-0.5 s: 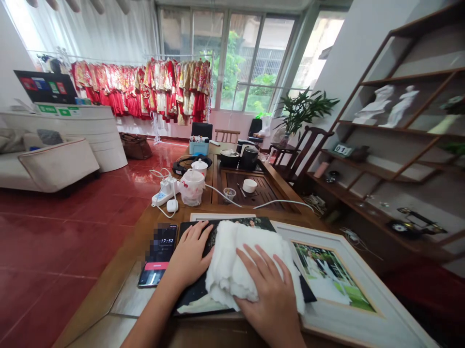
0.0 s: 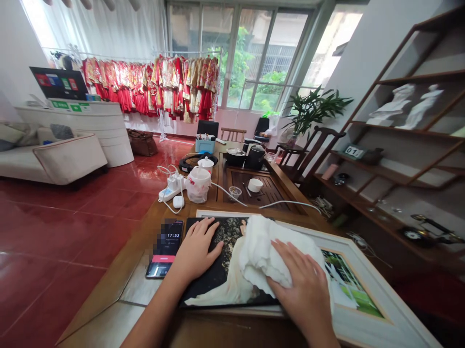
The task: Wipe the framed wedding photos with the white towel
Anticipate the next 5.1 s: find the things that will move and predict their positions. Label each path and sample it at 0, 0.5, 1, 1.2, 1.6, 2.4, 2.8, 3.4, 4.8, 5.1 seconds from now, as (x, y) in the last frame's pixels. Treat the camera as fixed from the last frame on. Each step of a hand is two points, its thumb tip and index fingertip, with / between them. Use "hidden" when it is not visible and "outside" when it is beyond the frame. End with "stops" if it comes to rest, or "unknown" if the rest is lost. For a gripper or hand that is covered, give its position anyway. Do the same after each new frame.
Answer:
white towel: (282, 258) (253, 263) (283, 258) (275, 261) (256, 262) (284, 259) (254, 263) (284, 262) (266, 262) (255, 265)
right hand: (270, 272)/(272, 245) (240, 282)/(237, 249) (271, 271)/(272, 245) (262, 273)/(263, 245) (243, 282)/(240, 249) (268, 271)/(270, 245) (242, 282)/(237, 248) (271, 275)/(271, 247) (252, 279)/(251, 249) (245, 286)/(238, 251)

